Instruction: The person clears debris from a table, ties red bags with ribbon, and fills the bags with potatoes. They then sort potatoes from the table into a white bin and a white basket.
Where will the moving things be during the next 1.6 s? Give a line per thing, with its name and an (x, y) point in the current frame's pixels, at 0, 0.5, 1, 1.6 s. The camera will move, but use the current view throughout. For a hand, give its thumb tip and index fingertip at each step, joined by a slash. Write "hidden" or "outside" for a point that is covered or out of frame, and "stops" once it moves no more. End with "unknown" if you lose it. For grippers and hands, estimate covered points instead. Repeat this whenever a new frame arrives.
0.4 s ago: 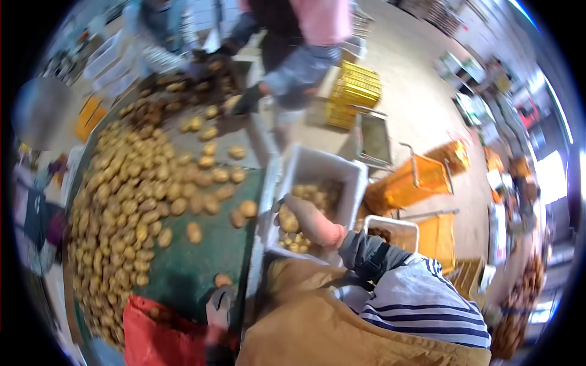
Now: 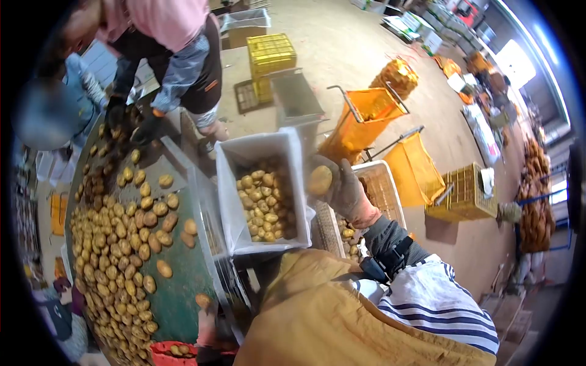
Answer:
large yellow-brown potato: (320, 180) (364, 207) (392, 198) (391, 178)
right hand: (327, 172)/(314, 166) (357, 207)/(354, 195) (402, 185)/(394, 188) (399, 172)/(390, 165)

